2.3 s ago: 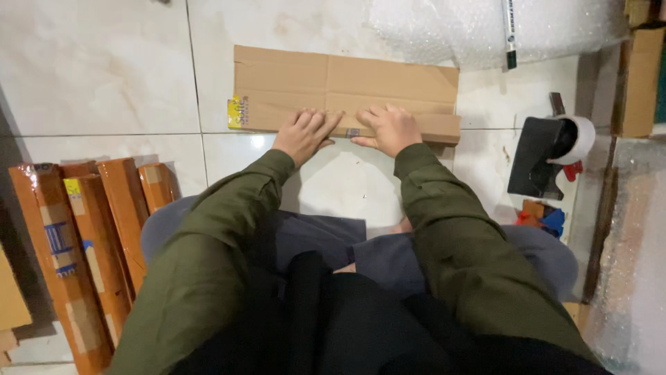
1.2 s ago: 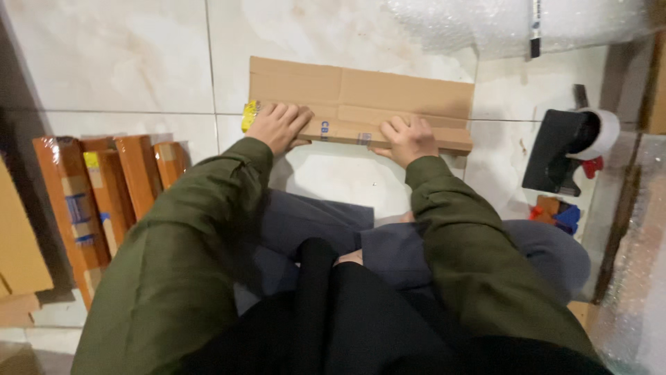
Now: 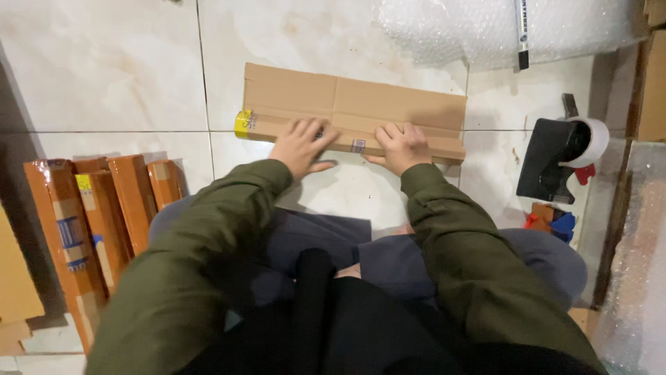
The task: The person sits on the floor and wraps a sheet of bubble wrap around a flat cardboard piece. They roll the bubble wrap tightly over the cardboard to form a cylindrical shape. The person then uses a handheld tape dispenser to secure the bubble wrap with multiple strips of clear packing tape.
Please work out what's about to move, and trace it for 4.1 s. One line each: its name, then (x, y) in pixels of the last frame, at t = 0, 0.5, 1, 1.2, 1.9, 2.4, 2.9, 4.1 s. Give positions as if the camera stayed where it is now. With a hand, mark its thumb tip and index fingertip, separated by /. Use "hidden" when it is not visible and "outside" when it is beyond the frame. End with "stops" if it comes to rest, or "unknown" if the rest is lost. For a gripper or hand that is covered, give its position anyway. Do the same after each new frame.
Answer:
brown cardboard wrap with yellow label: (352, 119) (353, 119) (348, 120) (347, 116) (349, 128) (351, 127) (351, 121) (351, 149)
left hand: (335, 165)/(332, 131) (338, 153)/(341, 128) (336, 153)/(340, 127) (334, 151)/(338, 127) (339, 158)/(336, 132) (343, 155)/(336, 131) (347, 118)/(342, 92) (346, 163)/(334, 140)
right hand: (367, 161)/(380, 137) (381, 160)/(394, 138) (403, 158)/(424, 136) (401, 158)/(422, 135) (380, 159)/(399, 139) (378, 157)/(387, 115) (384, 121)/(387, 80) (363, 163)/(376, 146)

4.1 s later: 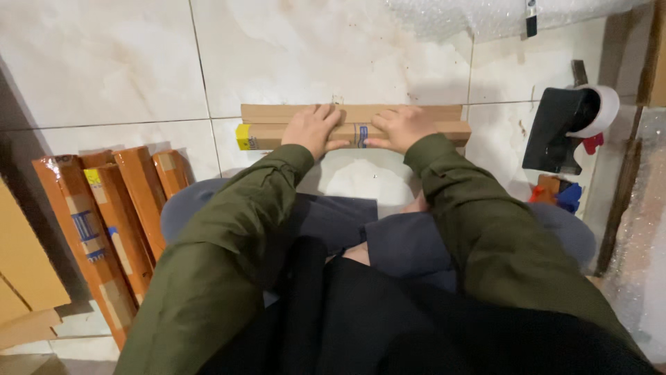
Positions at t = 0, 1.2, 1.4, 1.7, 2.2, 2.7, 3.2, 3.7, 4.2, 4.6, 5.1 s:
brown cardboard wrap with yellow label: (353, 130) (353, 121) (354, 117) (353, 113) (350, 110) (347, 116) (349, 125) (352, 133) (347, 131) (368, 146) (385, 157)
left hand: (349, 145)/(335, 121) (349, 120)/(339, 95) (353, 109)/(348, 72) (354, 98)/(349, 63) (350, 85)/(350, 61) (352, 125)/(333, 99) (353, 143)/(332, 113) (352, 153)/(344, 119) (345, 139)/(341, 127) (394, 211)/(367, 176) (397, 222)/(380, 191)
right hand: (366, 143)/(379, 126) (355, 136)/(377, 112) (357, 129)/(378, 107) (359, 121)/(377, 101) (358, 112)/(378, 98) (350, 131)/(376, 112) (358, 142)/(376, 115) (353, 142)/(359, 123) (357, 144)/(354, 125) (362, 175)/(380, 162) (361, 174)/(377, 164)

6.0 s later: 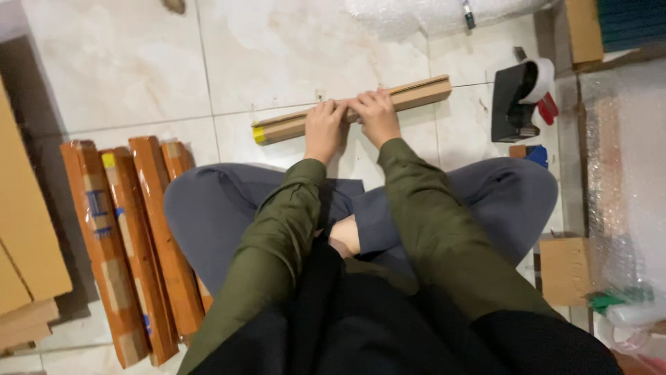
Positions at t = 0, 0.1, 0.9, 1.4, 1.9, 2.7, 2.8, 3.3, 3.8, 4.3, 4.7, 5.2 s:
brown cardboard wrap with yellow label: (353, 110) (355, 112) (349, 114) (343, 113) (345, 110) (348, 107) (347, 104) (346, 119) (342, 110) (345, 110) (343, 108) (340, 104)
blue and orange handheld tape dispenser: (530, 154) (530, 154) (530, 154) (477, 90) (348, 121) (355, 127) (357, 138) (355, 145) (345, 125) (356, 148) (355, 139) (349, 135)
left hand: (346, 118)/(348, 106) (347, 119)/(351, 108) (337, 122)/(345, 116) (331, 121)/(332, 121) (340, 121)/(333, 98) (329, 118)/(326, 105) (330, 115)/(326, 103) (329, 128)/(327, 117) (331, 135)/(321, 101) (336, 134)/(320, 113) (324, 104)/(312, 96) (324, 108)/(323, 105)
right hand: (359, 121)/(350, 104) (360, 122)/(352, 106) (548, 184)/(543, 191) (467, 97)/(493, 53) (336, 112)/(351, 102) (344, 135)/(347, 95) (346, 145)/(350, 105) (346, 154)/(344, 119) (333, 115)/(337, 95) (347, 158)/(349, 129) (344, 138)/(347, 115) (335, 128)/(343, 108)

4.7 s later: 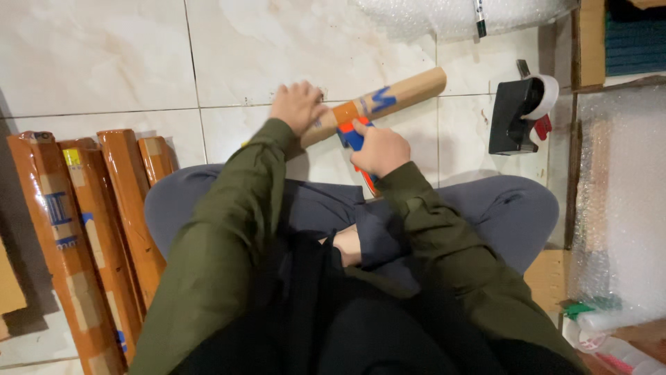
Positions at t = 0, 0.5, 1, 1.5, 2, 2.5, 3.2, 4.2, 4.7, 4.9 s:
brown cardboard wrap with yellow label: (346, 115) (343, 111) (342, 107) (336, 92) (305, 103) (309, 113) (308, 102) (305, 111) (306, 105) (307, 102)
blue and orange handheld tape dispenser: (360, 151) (354, 147) (353, 139) (350, 136) (392, 159) (422, 95) (400, 114) (399, 122) (398, 111) (399, 135)
left hand: (327, 110)/(313, 99) (326, 113)/(325, 110) (333, 130)/(324, 96) (312, 113)/(312, 87) (298, 118)/(298, 77) (367, 108)/(373, 87) (375, 99)/(361, 79) (370, 82)/(364, 73) (366, 107)/(361, 79) (371, 110)/(361, 78)
right hand: (352, 154)/(355, 126) (344, 142)/(350, 119) (344, 137)/(348, 108) (341, 146)/(345, 106) (387, 161)/(388, 130) (408, 105)/(431, 60) (401, 117)/(403, 83) (394, 131)/(399, 94) (395, 119)/(398, 83) (396, 144)/(399, 107)

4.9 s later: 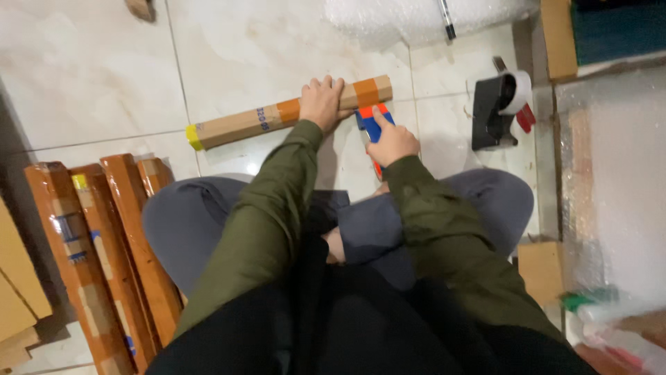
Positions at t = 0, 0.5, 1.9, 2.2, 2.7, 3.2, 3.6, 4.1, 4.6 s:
brown cardboard wrap with yellow label: (289, 111) (293, 121) (282, 87) (285, 99) (330, 112) (342, 102) (381, 101) stops
blue and orange handheld tape dispenser: (377, 135) (377, 141) (368, 115) (370, 104) (443, 94) (418, 113) (347, 139) (312, 138) (323, 166)
left hand: (351, 114)/(339, 84) (358, 119)/(343, 96) (352, 89)/(339, 69) (348, 78)/(333, 73) (391, 105)/(379, 79) (287, 137)/(282, 99) (297, 131)/(295, 104) (306, 136)/(295, 105) (305, 129)/(297, 111)
right hand: (370, 144)/(372, 110) (374, 150)/(374, 115) (362, 122)/(369, 87) (356, 117)/(363, 82) (432, 94)/(456, 58) (411, 113)/(433, 73) (338, 143)/(348, 98) (309, 139)/(311, 105) (320, 177)/(321, 136)

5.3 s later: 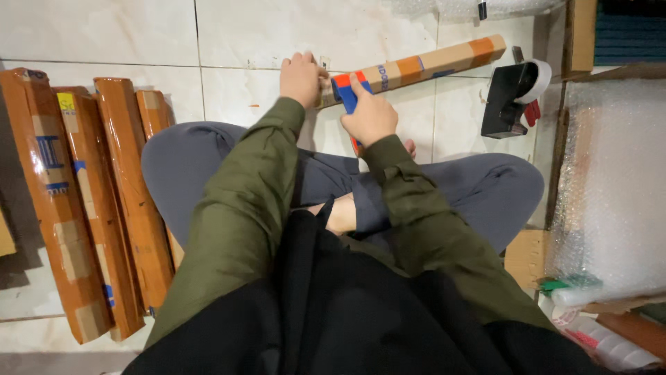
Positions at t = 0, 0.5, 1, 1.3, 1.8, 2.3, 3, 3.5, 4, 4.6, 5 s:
brown cardboard wrap with yellow label: (408, 71) (408, 62) (407, 87) (406, 82) (405, 68) (404, 53) (403, 58) (332, 70) (318, 88) (321, 94) (326, 96)
blue and orange handheld tape dispenser: (354, 106) (360, 132) (355, 140) (352, 128) (351, 109) (346, 80) (342, 100) (342, 129) (316, 54) (300, 67) (345, 118)
left hand: (323, 79)/(328, 76) (339, 99)/(326, 77) (341, 109)/(323, 88) (335, 87)/(316, 73) (329, 97)/(328, 70) (325, 73)/(318, 51) (320, 82)/(313, 64) (234, 34)/(254, 22) (244, 17)/outside (240, 26)/outside (270, 26)/outside
right hand: (351, 118)/(352, 75) (353, 139)/(358, 103) (348, 142)/(353, 113) (343, 136)/(352, 100) (347, 117)/(350, 79) (344, 88)/(346, 47) (333, 109)/(343, 75) (334, 132)/(328, 91) (309, 66)/(297, 15) (303, 72)/(283, 36) (345, 133)/(330, 94)

